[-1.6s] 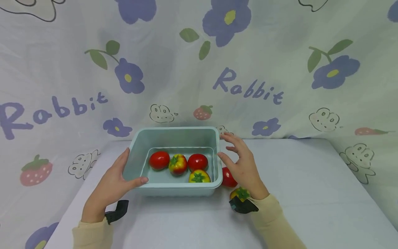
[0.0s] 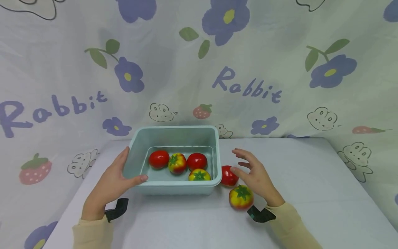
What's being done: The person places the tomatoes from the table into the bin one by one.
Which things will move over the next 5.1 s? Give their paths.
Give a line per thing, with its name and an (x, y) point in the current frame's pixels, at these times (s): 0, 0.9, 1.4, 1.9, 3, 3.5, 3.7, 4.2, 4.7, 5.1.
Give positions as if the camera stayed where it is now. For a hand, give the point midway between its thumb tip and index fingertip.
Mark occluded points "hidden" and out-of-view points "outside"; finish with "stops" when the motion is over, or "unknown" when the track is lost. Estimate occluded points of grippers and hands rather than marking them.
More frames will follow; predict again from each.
red tomato: (229, 176) (229, 175) (229, 174) (232, 166) (237, 155) (226, 156) (221, 157) (207, 158) (194, 159) (188, 161)
right hand: (225, 160) (222, 172) (221, 174) (226, 167) (233, 155) (221, 157) (215, 157) (200, 158) (187, 161) (181, 162)

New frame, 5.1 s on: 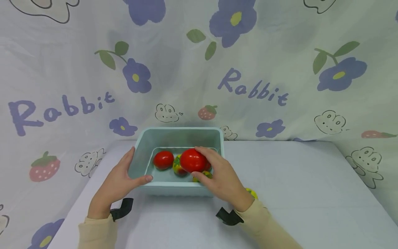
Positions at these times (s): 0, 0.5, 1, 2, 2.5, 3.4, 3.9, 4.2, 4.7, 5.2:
red tomato: (193, 161) (177, 174) stops
yellow-red tomato with green stem: (251, 194) (251, 194) (251, 194) (251, 194) (251, 194) (251, 194) (241, 200) (241, 200) (241, 198) (243, 189)
right hand: (186, 163) (185, 164) (208, 165) (229, 179) (236, 185) (240, 192) (238, 197) (237, 200) (238, 197) (241, 187)

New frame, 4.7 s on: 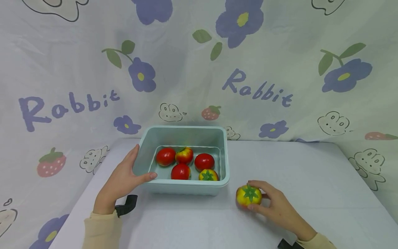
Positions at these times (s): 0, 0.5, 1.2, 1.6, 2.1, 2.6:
yellow-red tomato with green stem: (249, 196) (251, 188) (248, 175) (244, 168) (231, 163) (220, 161)
right hand: (241, 196) (244, 187) (242, 175) (238, 168) (225, 164) (213, 162)

